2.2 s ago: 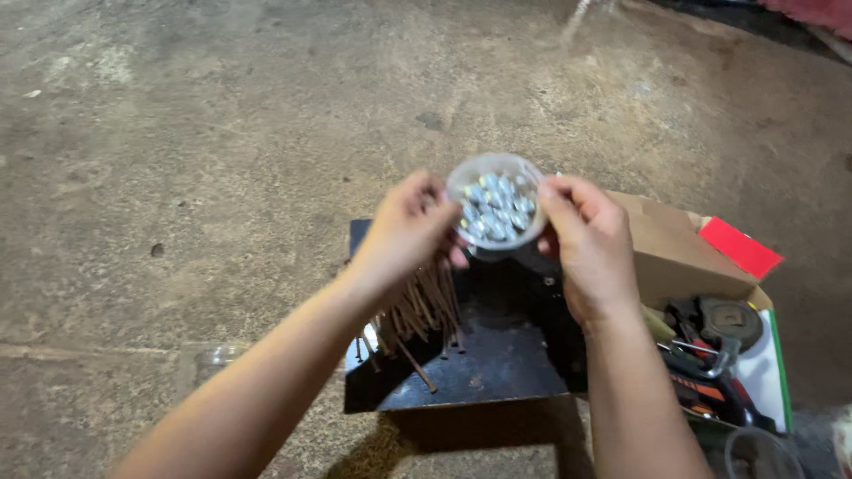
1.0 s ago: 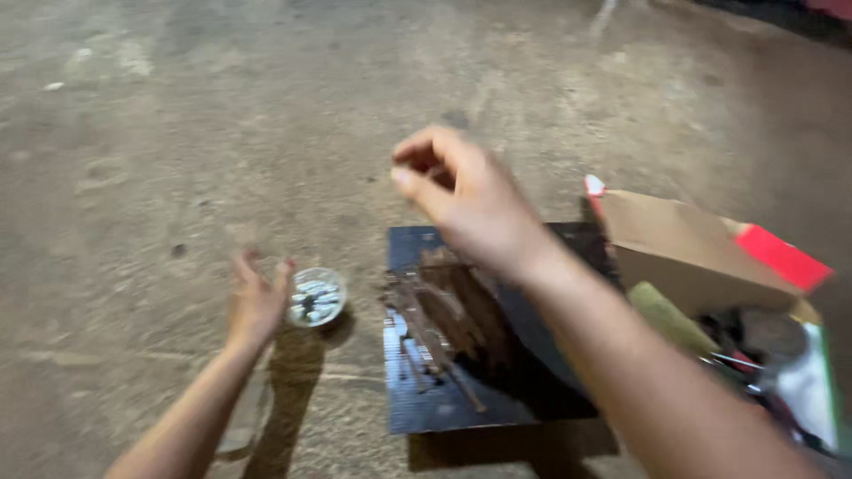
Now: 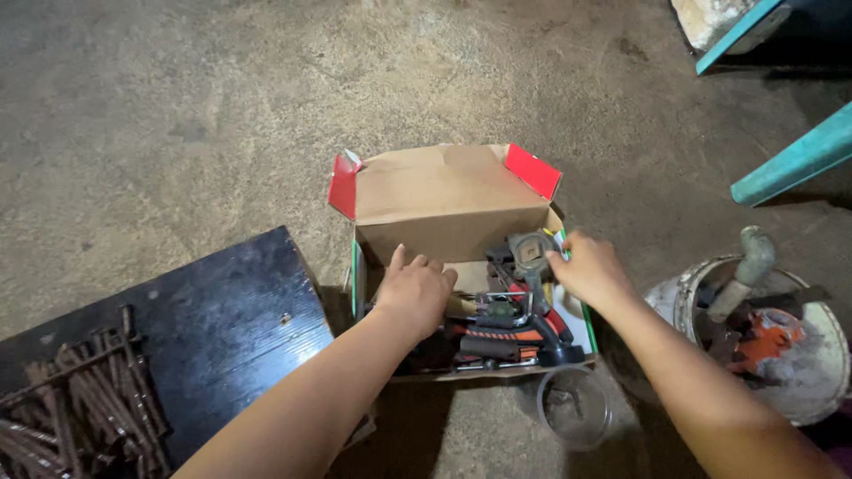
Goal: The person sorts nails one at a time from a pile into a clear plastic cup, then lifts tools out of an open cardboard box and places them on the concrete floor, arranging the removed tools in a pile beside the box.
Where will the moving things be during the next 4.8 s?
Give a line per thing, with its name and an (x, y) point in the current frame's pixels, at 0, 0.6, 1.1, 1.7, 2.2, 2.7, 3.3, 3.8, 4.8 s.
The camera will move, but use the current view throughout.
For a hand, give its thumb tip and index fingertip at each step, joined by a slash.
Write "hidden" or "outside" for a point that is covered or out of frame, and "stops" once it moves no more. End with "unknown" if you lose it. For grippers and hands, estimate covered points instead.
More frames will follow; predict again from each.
yellow-green sandpaper piece: (459, 305) (490, 337) outside outside stops
gray tape measure: (531, 253) (550, 262) (448, 454) outside stops
hex key set and chrome socket bunch: (490, 313) (490, 313) (490, 313) (490, 313) (425, 304) (433, 253) outside outside outside
red pliers and T-handle wrench bunch: (543, 309) (543, 309) (543, 309) (543, 309) (543, 309) (543, 309) (543, 309) (543, 309) (554, 270)
left hand: (430, 302)/(442, 286) (485, 336)/(478, 315) (412, 468)/(409, 445) (386, 466)/(358, 452) (396, 461)/(374, 452) (402, 460)/(391, 447) (350, 467)/(357, 458) (373, 448)/(375, 441) (393, 441)/(395, 430)
right hand: (550, 255)/(567, 248) (548, 251)/(577, 215) (461, 424)/(450, 383) (442, 374)/(442, 361) (440, 326)/(432, 294) (451, 286)/(454, 256) outside (430, 478)/(428, 450) (556, 289)/(560, 260)

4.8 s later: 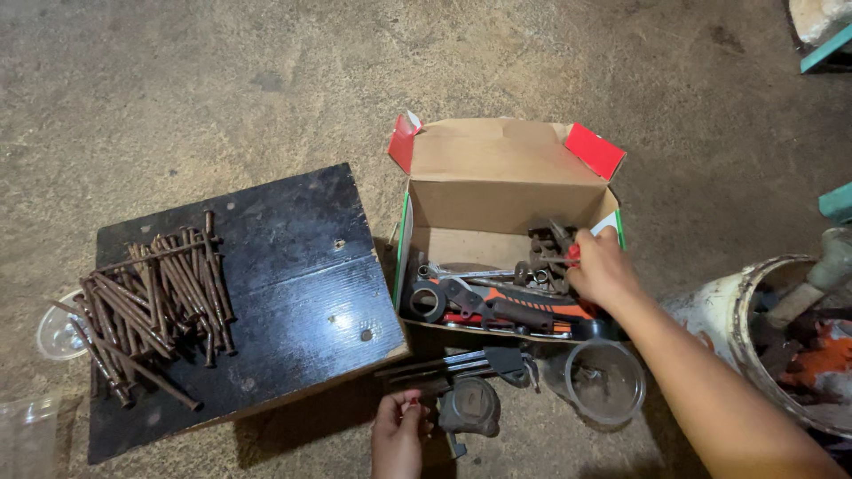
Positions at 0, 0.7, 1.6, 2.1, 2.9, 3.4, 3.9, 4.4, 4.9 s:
red pliers and T-handle wrench bunch: (572, 253) (552, 286) (458, 405) (477, 408) stops
orange hacksaw and hand tools bundle: (506, 302) (506, 302) (506, 302) (466, 296) (475, 300) (477, 299) (478, 297) (498, 260) (521, 340)
left hand: (414, 403)/(417, 395) (406, 406)/(414, 402) (398, 403)/(405, 410) (409, 407)/(414, 410) (424, 404)/(428, 404) (433, 285)/(422, 243) (400, 278)/(405, 250) (400, 281)/(402, 255) (326, 444)/(335, 433)
right hand: (573, 270)/(578, 244) (556, 299)/(543, 269) (476, 411)/(452, 385) (505, 333)/(457, 272) (504, 329)/(493, 281) (502, 322)/(497, 279) (499, 317)/(495, 283) (522, 280)/(523, 247) (543, 361)/(540, 305)

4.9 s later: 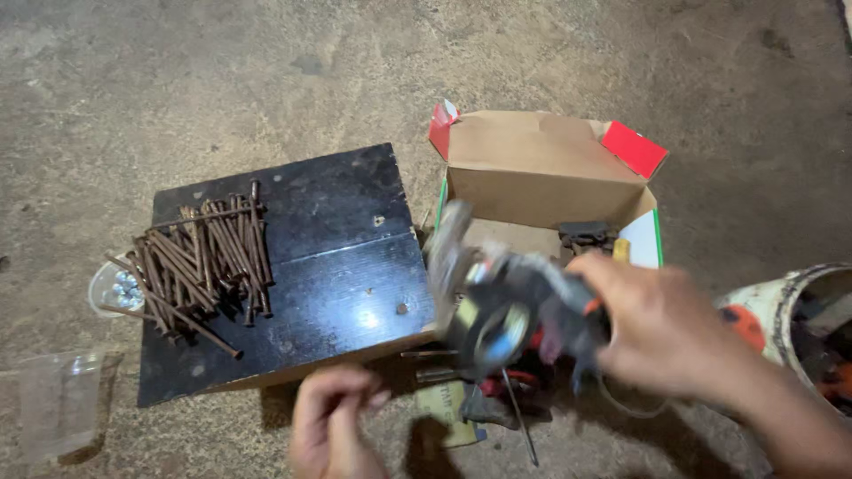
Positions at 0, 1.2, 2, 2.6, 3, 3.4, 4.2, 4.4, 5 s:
orange hacksaw and hand tools bundle: (552, 309) (409, 378) (420, 374) stops
wood-handled file and long tools bundle: hidden (486, 277) (486, 277) (481, 277) (488, 284) (480, 288) (481, 264) (496, 199) outside
left hand: (352, 406)/(362, 395) (327, 412)/(306, 407) (392, 402)/(380, 381) (400, 395)/(397, 380) (396, 395)/(398, 382) (423, 387)/(427, 375) (332, 200)/(334, 179) (313, 161)/(314, 138) (424, 255)/(421, 236)
right hand: (570, 335)/(569, 281) (400, 428)/(404, 380) (509, 305)/(478, 258) (504, 310)/(495, 283) (509, 317)/(490, 298) (493, 315)/(483, 303) (508, 283)/(495, 262) (534, 237)/(524, 211) outside/(381, 446)

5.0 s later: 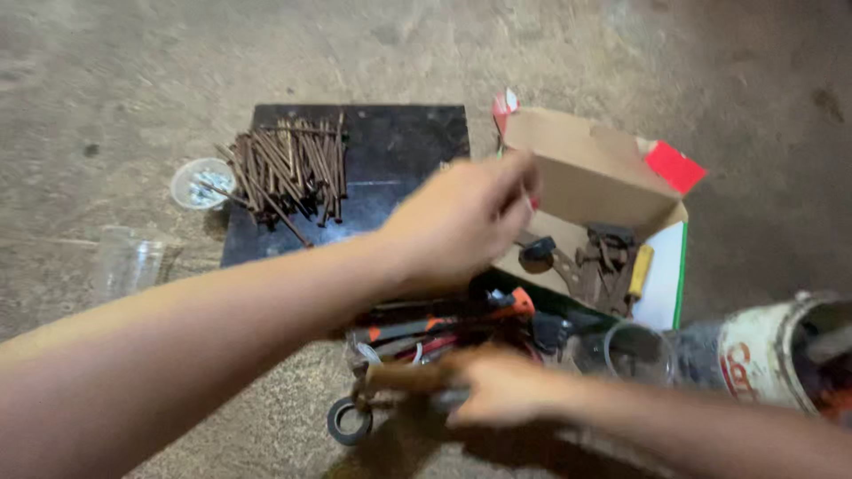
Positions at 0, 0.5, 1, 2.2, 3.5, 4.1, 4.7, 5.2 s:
wood-handled file and long tools bundle: (426, 386) (413, 414) (437, 414) stops
black tape roll with yellow core: (537, 254) (537, 254) (552, 280) (602, 311) (421, 378) (463, 374) (459, 354) hidden
curved rusty metal plate with holes: (563, 266) (563, 266) (563, 266) (536, 256) (495, 356) (495, 384) (501, 384) (520, 391)
left hand: (527, 198)/(525, 184) (567, 283)/(558, 270) (548, 290)/(553, 272) (601, 331)/(604, 270) (416, 387)/(414, 358) (449, 377)/(443, 368) (446, 355)/(435, 362) (471, 362)/(461, 350)
right hand: (448, 423)/(426, 379) (434, 431)/(428, 392) (514, 390)/(515, 381) (547, 273)/(558, 253) (540, 382)/(521, 346) (497, 395)/(487, 381) (516, 402)/(508, 376) (719, 265)/(721, 249)

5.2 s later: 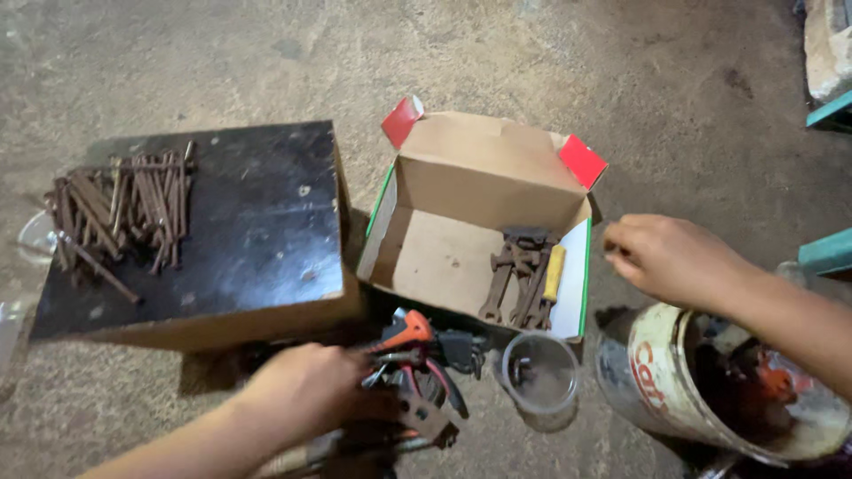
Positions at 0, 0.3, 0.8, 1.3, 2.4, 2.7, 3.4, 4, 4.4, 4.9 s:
yellow-handled tool: (554, 273) (554, 273) (554, 273) (551, 278) (451, 432) outside hidden hidden hidden hidden
left hand: (352, 392)/(344, 379) (546, 293)/(537, 250) (569, 280)/(567, 235) (567, 277)/(556, 243) outside outside (421, 440)/(418, 426) (485, 340)/(472, 330) (470, 301)/(454, 298) (465, 297)/(450, 304)
right hand: (609, 264)/(610, 247) (598, 248)/(598, 235) (582, 251)/(588, 229) (582, 240)/(586, 216) outside (400, 412)/(400, 404) (104, 386)/(99, 356) (537, 295)/(503, 247) (538, 286)/(500, 256) (528, 278)/(498, 260)

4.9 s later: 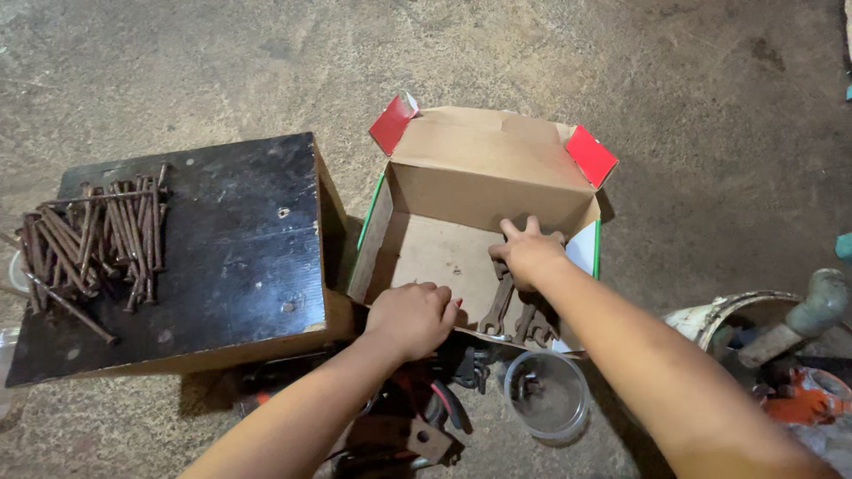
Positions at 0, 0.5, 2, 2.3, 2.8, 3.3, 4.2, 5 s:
bunch of rusty wrenches: (505, 286) (510, 296) (391, 449) (372, 418) (379, 429) stops
bunch of rusty bolts and spanners: (535, 321) (535, 321) (535, 321) (535, 321) (535, 321) (534, 256) (521, 264) (496, 273)
left hand: (454, 303)/(439, 309) (454, 306)/(438, 312) (344, 427)/outside (327, 391)/(325, 437) (326, 408)/(325, 416) (328, 417)/(326, 412) (320, 434)/(316, 428) (316, 429)/(310, 427)
right hand: (524, 277)/(493, 258) (527, 280)/(515, 265) (436, 429)/(409, 407) (402, 432)/(402, 396) (431, 362)/(422, 336) (533, 278)/(548, 265) (515, 280)/(532, 240) (495, 293)/(524, 236)

